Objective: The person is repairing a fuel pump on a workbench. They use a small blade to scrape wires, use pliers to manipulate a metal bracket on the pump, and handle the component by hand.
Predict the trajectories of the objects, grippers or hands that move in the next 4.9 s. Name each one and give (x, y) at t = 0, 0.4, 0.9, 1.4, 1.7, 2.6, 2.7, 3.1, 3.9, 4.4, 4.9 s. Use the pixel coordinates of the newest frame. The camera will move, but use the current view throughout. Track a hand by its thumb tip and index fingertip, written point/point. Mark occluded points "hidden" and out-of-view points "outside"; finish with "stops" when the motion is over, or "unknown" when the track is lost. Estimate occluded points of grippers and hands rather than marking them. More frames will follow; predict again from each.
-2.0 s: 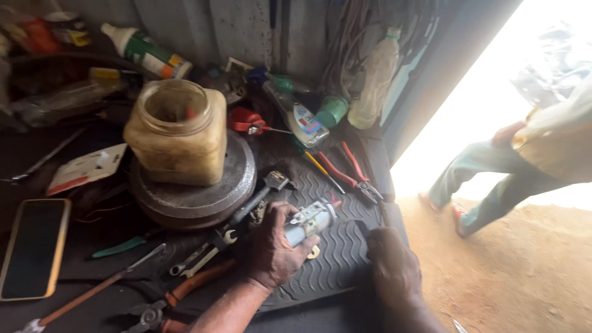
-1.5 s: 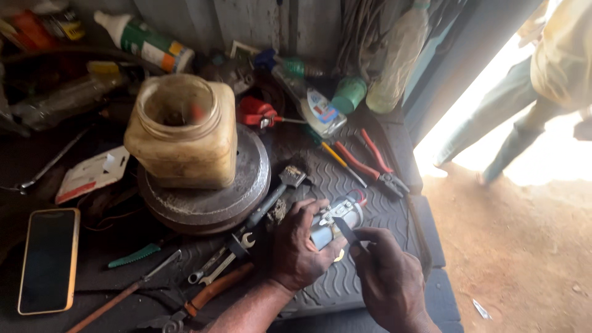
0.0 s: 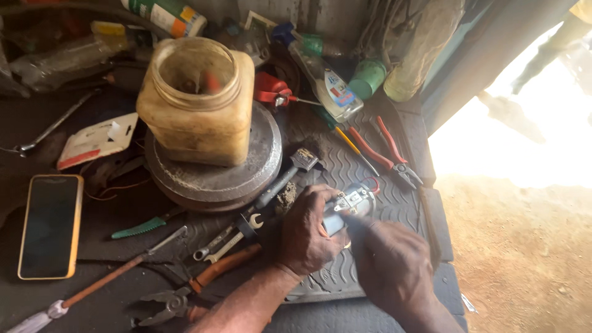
silver cylindrical fuel pump: (348, 208) (350, 210) (349, 207) (349, 207) (349, 207) (351, 204) (353, 187) (356, 188) (354, 198) (340, 173) (347, 179)
small dark flat blade: (352, 221) (353, 219) (353, 218) (352, 216) (352, 217) (361, 207) (378, 207) (380, 226) (371, 235) (377, 189) (368, 196)
left hand: (346, 228)/(335, 195) (354, 230)/(337, 194) (354, 229)/(336, 195) (356, 230)/(337, 196) (356, 231)/(337, 194) (357, 226)/(340, 190) (360, 207)/(342, 177) (359, 206)/(344, 175) (355, 233)/(351, 160) (360, 197)/(324, 139) (362, 215)/(346, 141)
right hand: (358, 235)/(347, 216) (366, 239)/(361, 218) (369, 240)/(363, 222) (369, 238)/(362, 219) (368, 240)/(361, 220) (379, 231)/(377, 212) (395, 227)/(392, 215) (395, 230)/(387, 212) (380, 231)/(376, 227) (384, 199)/(378, 191) (380, 200)/(380, 191)

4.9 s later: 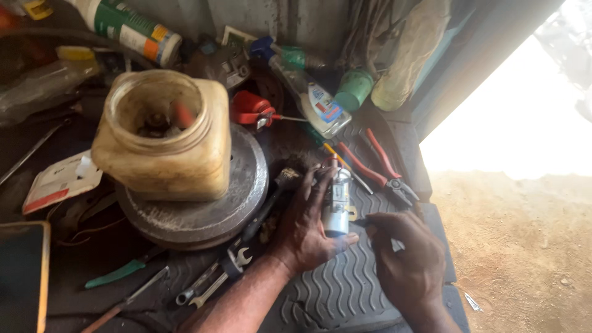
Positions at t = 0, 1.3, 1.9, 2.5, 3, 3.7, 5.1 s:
small dark flat blade: (361, 223) (344, 219) hidden hidden hidden hidden (341, 216)
right hand: (373, 226)/(372, 217) (356, 219)/(351, 217) (355, 226)/(351, 226) (361, 218)/(359, 214) (351, 220)/(349, 219) (365, 210)/(363, 204) (357, 220)/(348, 217)

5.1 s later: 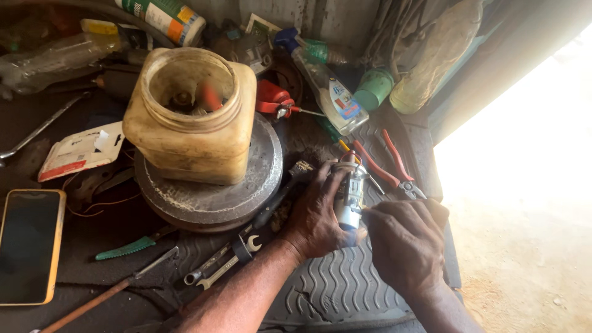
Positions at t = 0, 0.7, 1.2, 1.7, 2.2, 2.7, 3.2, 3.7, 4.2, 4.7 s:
small dark flat blade: (359, 210) (358, 209) (360, 205) (360, 207) (359, 206) (358, 207) (383, 216) (403, 224) (389, 251) (393, 248)
left hand: (361, 232)/(350, 165) (361, 229)/(350, 164) (360, 230)/(347, 165) (360, 229)/(346, 166) (358, 230)/(342, 165) (360, 233)/(344, 167) (360, 232)/(349, 162) (363, 233)/(351, 161) (369, 233)/(347, 165) (372, 228)/(338, 160)
right hand: (375, 215)/(367, 211) (372, 216)/(364, 210) (372, 212)/(366, 210) (372, 215)/(365, 210) (371, 213)/(363, 208) (371, 213)/(366, 212) (372, 210)/(367, 209) (411, 234)/(410, 227) (403, 273)/(394, 265) (411, 270)/(395, 244)

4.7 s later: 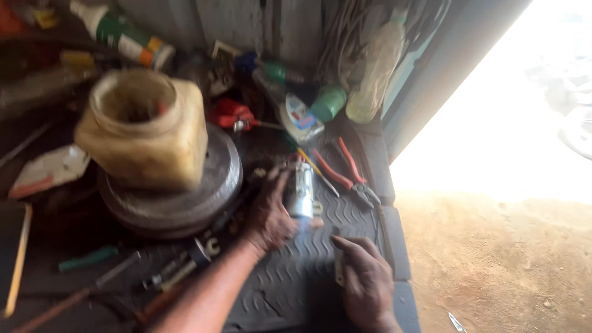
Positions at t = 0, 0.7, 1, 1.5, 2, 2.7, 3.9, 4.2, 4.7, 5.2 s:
silver cylindrical fuel pump: (302, 191) (294, 191) (300, 189) (290, 194) (267, 201) (292, 197) (315, 222) (319, 221) (319, 219) (317, 216)
small dark flat blade: (336, 241) (345, 239) (349, 238) (355, 236) (343, 231) (344, 234) (344, 226) (342, 220) (339, 220) (337, 221)
left hand: (319, 225)/(289, 163) (268, 183)/(298, 153) (290, 178)/(319, 169) (290, 204)/(288, 180) (265, 206)/(254, 188) (295, 203)/(280, 196) (320, 229)/(311, 211) (322, 229)/(313, 208) (320, 224)/(310, 211) (316, 217)/(309, 208)
right hand: (351, 261)/(337, 238) (343, 248)/(345, 243) (349, 243)/(350, 238) (353, 241)/(353, 246) (345, 247)/(350, 240) (346, 247)/(350, 244) (349, 240)/(353, 235) (345, 232)/(349, 230) (348, 221)/(351, 223) (341, 221)/(345, 222)

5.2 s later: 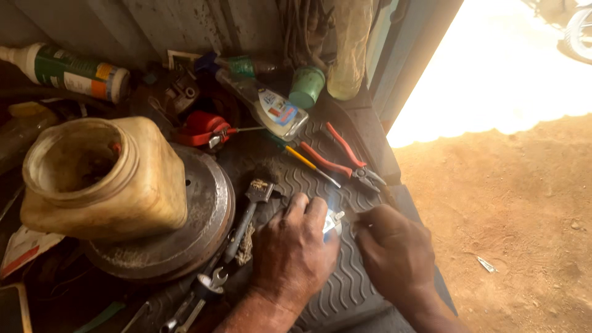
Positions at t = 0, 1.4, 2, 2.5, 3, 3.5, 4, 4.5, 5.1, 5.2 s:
small dark flat blade: (352, 220) (372, 246) (355, 228) (349, 221) (348, 222) (347, 218) (349, 215) (345, 220) (343, 215) (343, 215)
right hand: (357, 219)/(361, 218) (386, 245)/(368, 230) (361, 232)/(363, 230) (355, 226)/(358, 222) (354, 223)/(359, 232) (354, 224)/(360, 228) (354, 224)/(358, 220) (348, 224)/(351, 221) (359, 218)/(356, 215) (354, 221)/(352, 218)

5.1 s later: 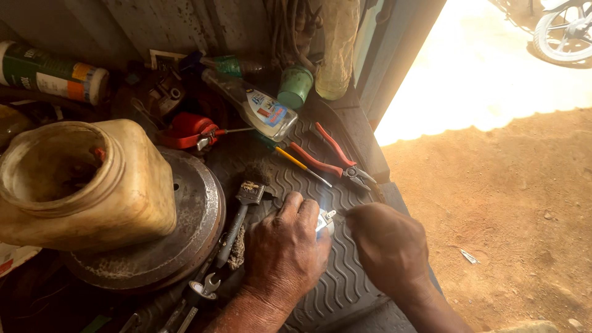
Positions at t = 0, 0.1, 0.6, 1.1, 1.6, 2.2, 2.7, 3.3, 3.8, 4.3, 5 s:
silver cylindrical fuel pump: (324, 223) (324, 222) (334, 222) stops
small dark flat blade: (335, 214) (335, 213) hidden hidden hidden (345, 220) (340, 213) (345, 207) stops
left hand: (321, 228)/(309, 222) (322, 225)/(311, 220) (328, 233)/(321, 224) stops
right hand: (351, 216)/(349, 213) (346, 219)/(344, 216) (358, 215)/(351, 212) (359, 214)/(357, 220) (356, 214)/(351, 213) (352, 229)/(351, 216) (351, 217)/(347, 217) (358, 207)/(358, 217) (354, 204)/(350, 213) (346, 204)/(344, 201) (350, 207)/(348, 206)

